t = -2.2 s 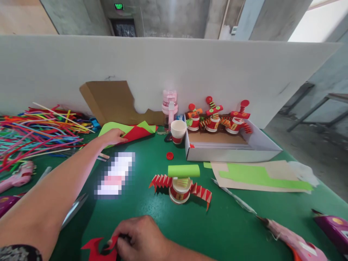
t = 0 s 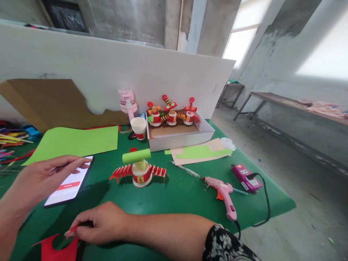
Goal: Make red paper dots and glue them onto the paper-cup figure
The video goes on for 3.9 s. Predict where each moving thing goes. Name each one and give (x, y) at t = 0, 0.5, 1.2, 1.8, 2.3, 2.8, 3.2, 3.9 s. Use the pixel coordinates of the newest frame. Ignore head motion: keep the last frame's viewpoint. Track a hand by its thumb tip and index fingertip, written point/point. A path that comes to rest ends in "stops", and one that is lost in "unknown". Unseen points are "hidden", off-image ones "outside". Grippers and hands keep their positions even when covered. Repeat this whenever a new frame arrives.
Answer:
long red paper strip: (59, 252) (71, 249) (78, 242) (96, 254) (97, 253) (94, 257) (94, 255) (100, 252)
left hand: (81, 162)/(87, 164) (74, 181)/(86, 198) (95, 191)/(87, 201) (97, 183)/(92, 195) (100, 178)/(93, 188) (99, 186)/(92, 191) (99, 190)/(93, 195) (97, 185)/(91, 193)
right hand: (69, 236)/(64, 238) (85, 211)/(79, 212) (81, 202)/(98, 204) (87, 204)/(99, 204) (89, 208)/(99, 208) (89, 197)/(102, 196) (96, 188)/(109, 190) (84, 207)/(98, 204)

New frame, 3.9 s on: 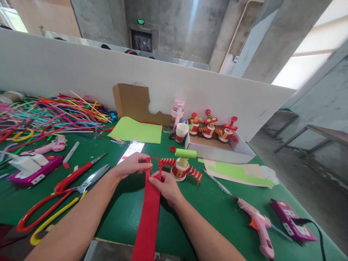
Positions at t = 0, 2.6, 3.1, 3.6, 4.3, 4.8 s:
long red paper strip: (149, 215) (182, 260) outside outside outside outside
scissors with red and yellow handles: (82, 188) hidden outside (127, 236) (117, 200) (118, 199)
right hand: (146, 177)/(150, 180) (175, 247)/(179, 259) (172, 248)/(174, 259) (170, 254)/outside (179, 250)/outside (181, 248)/outside

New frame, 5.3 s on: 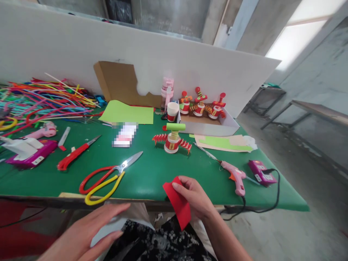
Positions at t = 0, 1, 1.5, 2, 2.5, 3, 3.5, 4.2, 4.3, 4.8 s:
long red paper strip: (178, 202) (168, 186) (174, 180) (175, 180) (175, 180) (173, 180) (170, 190) (166, 189) (170, 184) (166, 176)
left hand: (114, 236)/(127, 210) (147, 178)/(152, 173) (147, 191)/(157, 175) (160, 208)/(178, 196) (147, 198)/(156, 179) (165, 204)/(170, 188) (158, 205)/(167, 193) (165, 202)/(169, 191) (168, 199)/(171, 186) (167, 205)/(172, 203)
right hand: (171, 182)/(176, 191) (196, 181)/(197, 188) (202, 190)/(200, 171) (143, 246)/(137, 210) (210, 185)/(210, 169) (176, 198)/(176, 180) (172, 209)/(172, 188) (194, 206)/(189, 206) (190, 207)/(187, 208) (180, 206)/(180, 199)

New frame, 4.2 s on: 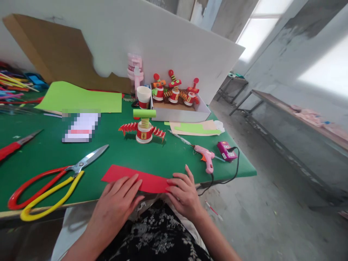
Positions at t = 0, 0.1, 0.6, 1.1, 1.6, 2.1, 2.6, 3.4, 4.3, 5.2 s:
long red paper strip: (139, 179) (143, 173) (138, 166) (137, 168) (136, 165) (136, 165) (136, 165) (137, 165) (137, 165) (140, 175)
left hand: (139, 192)/(143, 181) (141, 189)/(146, 175) (140, 195)/(147, 191) (136, 196)/(141, 194) (135, 189)/(136, 194) (133, 200)/(143, 189) (134, 197)/(142, 190) (132, 199)/(141, 191) (133, 197)/(141, 190) (139, 210)/(145, 203)
right hand: (169, 190)/(164, 190) (164, 192)/(161, 193) (155, 192)/(155, 187) (154, 189)/(148, 189) (148, 184)/(151, 187) (146, 185)/(151, 187) (146, 185)/(151, 187) (148, 184)/(151, 188) (147, 184)/(151, 187) (147, 202)/(147, 207)

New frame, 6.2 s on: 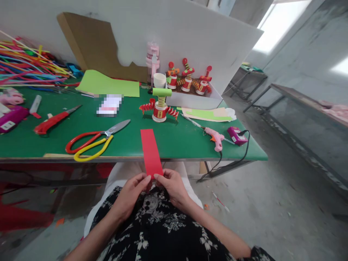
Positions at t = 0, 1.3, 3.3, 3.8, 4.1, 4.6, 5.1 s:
scissors with red and yellow handles: (108, 133) (108, 133) (144, 188) (148, 186) stops
left hand: (153, 174)/(153, 182) (161, 170)/(160, 176) (133, 203)/(136, 198) (136, 198)/(141, 193) (137, 200)/(142, 192) (136, 199)/(140, 197) (137, 198)/(139, 199)
right hand: (153, 173)/(156, 177) (159, 167)/(161, 172) (166, 167)/(170, 172) (165, 168)/(168, 174) stops

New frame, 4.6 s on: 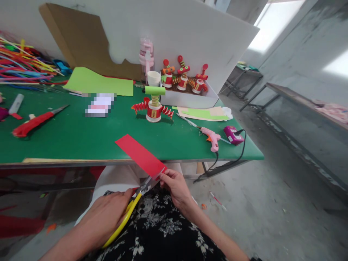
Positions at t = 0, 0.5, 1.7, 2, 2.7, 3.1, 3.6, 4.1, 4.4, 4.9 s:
long red paper strip: (140, 155) (140, 154) (120, 137) stops
scissors with red and yellow handles: (142, 189) (142, 189) (143, 164) (137, 160) (122, 161) (127, 165) (121, 160) (165, 146) stops
small folded red paper piece: hidden hidden (167, 166) (150, 188) (144, 182) (145, 186) (145, 180) (179, 173) (176, 179) (160, 201)
left hand: (128, 204)/(133, 201) (129, 203)/(131, 204) (141, 186)/(132, 188) (149, 183)/(143, 175) (142, 175)/(133, 171) (145, 177)/(135, 174) (142, 173)/(133, 171) (156, 152)/(155, 147) (157, 154)/(161, 148) (154, 196)/(162, 202)
right hand: (157, 173)/(161, 178) (157, 173)/(162, 179) (163, 166)/(166, 169) (149, 188)/(150, 191) (152, 173)/(150, 180) (144, 181)/(146, 188) (148, 179)/(149, 178) (180, 169)/(181, 172) (176, 176)/(176, 177) (162, 195)/(159, 188)

